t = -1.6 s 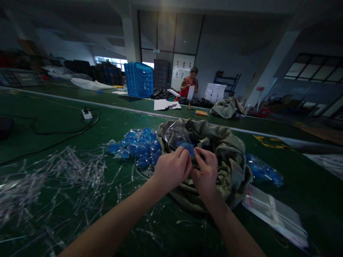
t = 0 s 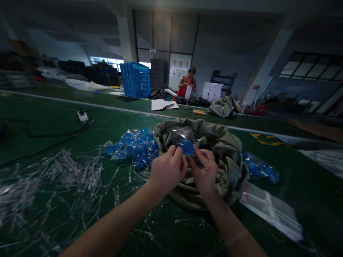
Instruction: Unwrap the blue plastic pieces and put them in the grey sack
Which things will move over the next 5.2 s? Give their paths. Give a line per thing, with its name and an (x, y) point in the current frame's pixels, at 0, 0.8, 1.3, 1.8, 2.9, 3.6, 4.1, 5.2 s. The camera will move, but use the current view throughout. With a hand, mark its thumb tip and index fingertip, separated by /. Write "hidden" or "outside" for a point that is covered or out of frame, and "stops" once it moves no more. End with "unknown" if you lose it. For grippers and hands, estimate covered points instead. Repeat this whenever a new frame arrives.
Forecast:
blue plastic disc: (186, 147) (190, 147) (191, 146) (188, 146) (193, 144) (185, 147) (180, 143) (185, 161)
clear plastic bag: (182, 140) (185, 145) (187, 141) (185, 139) (187, 140) (180, 150) (180, 144) (184, 155)
left hand: (183, 157)/(180, 158) (191, 163)/(188, 165) (189, 165)/(186, 171) (185, 160)/(182, 146) (195, 169)/(195, 157) (183, 147)/(186, 143) (181, 145)/(181, 140) (185, 149)/(184, 148)
right hand: (189, 156)/(192, 144) (193, 155)/(195, 144) (194, 154)/(194, 148) (188, 155)/(191, 149) (195, 152)/(198, 143) (188, 158)/(191, 146) (190, 155)/(193, 145) (193, 156)/(194, 159)

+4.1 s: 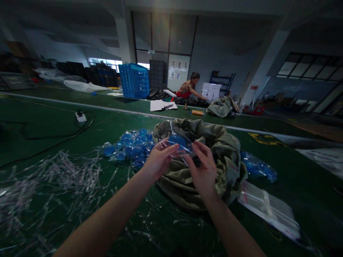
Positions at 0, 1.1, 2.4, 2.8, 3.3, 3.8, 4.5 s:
blue plastic disc: (177, 143) (182, 162) (175, 158) (173, 156) (176, 161) (173, 163) (174, 164)
clear plastic bag: (177, 144) (182, 155) (179, 150) (178, 150) (180, 151) (178, 149) (179, 152)
left hand: (179, 145)/(178, 140) (183, 149)/(181, 148) (173, 141)/(174, 141) (171, 141)/(171, 142) (173, 142)/(173, 143) (171, 139)/(168, 142) (171, 140)/(169, 143)
right hand: (188, 155)/(191, 145) (190, 156)/(191, 159) (190, 154)/(190, 156) (189, 155)/(188, 158) (191, 155)/(190, 157) (190, 150)/(190, 152) (192, 149)/(192, 149)

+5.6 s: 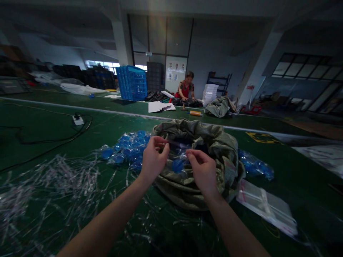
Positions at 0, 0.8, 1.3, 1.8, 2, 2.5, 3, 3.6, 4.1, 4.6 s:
blue plastic disc: (177, 166) (181, 173) (181, 175) (188, 160) (197, 166) (192, 171) (178, 155) (173, 149) (168, 175) (174, 184)
clear plastic bag: (177, 157) (179, 167) (180, 167) (186, 152) (196, 156) (191, 159) (179, 143) (174, 142) (169, 167) (176, 177)
thin clear peel strip: hidden hidden hidden (139, 133) (143, 139) hidden hidden hidden hidden hidden
left hand: (169, 144)/(166, 141) (181, 158)/(182, 158) (176, 156)/(177, 157) (137, 130)/(133, 132) (144, 138)/(137, 137) (183, 157)/(185, 159) (171, 142)/(172, 147) (167, 139)/(168, 145) (162, 164)/(164, 167) (168, 175)/(169, 177)
right hand: (188, 152)/(185, 153) (184, 161)/(180, 161) (182, 163)/(178, 164) (200, 150)/(196, 149) (204, 148)/(201, 147) (205, 150)/(201, 147) (198, 148)/(194, 153) (194, 153)/(193, 152) (190, 182)/(191, 184) (191, 179)/(190, 185)

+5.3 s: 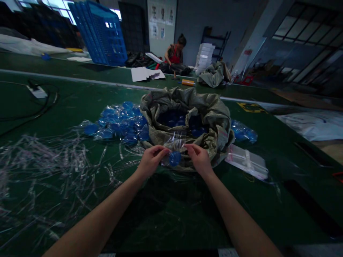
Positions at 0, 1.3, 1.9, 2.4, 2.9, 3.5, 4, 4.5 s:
clear plastic bag: (176, 150) (173, 155) (174, 155) (173, 157) (173, 159) stops
left hand: (169, 149)/(170, 152) (166, 151)/(164, 151) (167, 152)/(166, 158) (167, 157)/(166, 159) (166, 161)/(165, 161) (166, 162)/(164, 162) (166, 162)/(164, 162) (167, 160)/(168, 161)
right hand: (186, 146)/(183, 148) (182, 149)/(182, 148) (184, 149)/(181, 145) (184, 153)/(185, 146) (184, 160)/(184, 150) (184, 162)/(183, 152) (182, 165)/(181, 152) (181, 160)/(180, 160)

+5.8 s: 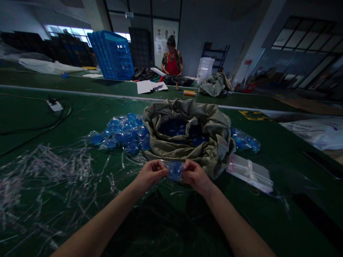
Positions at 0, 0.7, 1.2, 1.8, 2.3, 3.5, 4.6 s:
blue plastic disc: (175, 171) (171, 167) (135, 130) (135, 130) (135, 130) hidden hidden
clear plastic bag: (174, 170) (168, 167) (134, 129) (134, 129) (134, 129) hidden hidden
clear plastic bag: hidden hidden hidden (252, 170) (254, 171) (193, 158) (177, 163)
left hand: (169, 170)/(163, 171) (173, 176)/(169, 163) (140, 137)/(139, 124) (167, 134)/(168, 132) (173, 134)/(171, 129) (176, 156)/(175, 155) (170, 167)/(166, 172)
right hand: (181, 172)/(186, 169) (176, 169)/(178, 167) (221, 166)/(218, 165) (248, 178)/(244, 177) (258, 177)/(254, 173) (208, 157)/(203, 165) (182, 164)/(186, 175)

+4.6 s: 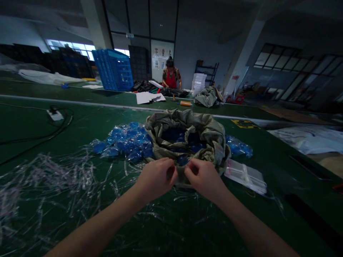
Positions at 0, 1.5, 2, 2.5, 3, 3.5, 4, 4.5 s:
blue plastic disc: (182, 162) (184, 151) (180, 153) (179, 150) (181, 143) (183, 141) (185, 144) (180, 152)
clear plastic bag: (182, 166) (178, 150) (173, 147) (170, 142) (176, 136) (177, 135) (179, 138) (176, 148)
left hand: (175, 170)/(172, 175) (173, 147)/(169, 150) (175, 150)/(171, 153) (179, 152)/(175, 152) (179, 153)/(174, 154) (177, 154)/(174, 157) (173, 154)/(170, 160) (176, 151)/(177, 144)
right hand: (187, 167)/(191, 176) (188, 153)/(188, 149) (179, 158)/(181, 154) (179, 156)/(179, 150) (181, 151)/(179, 148) (183, 149)/(181, 147) (185, 153)/(186, 145) (182, 160)/(182, 149)

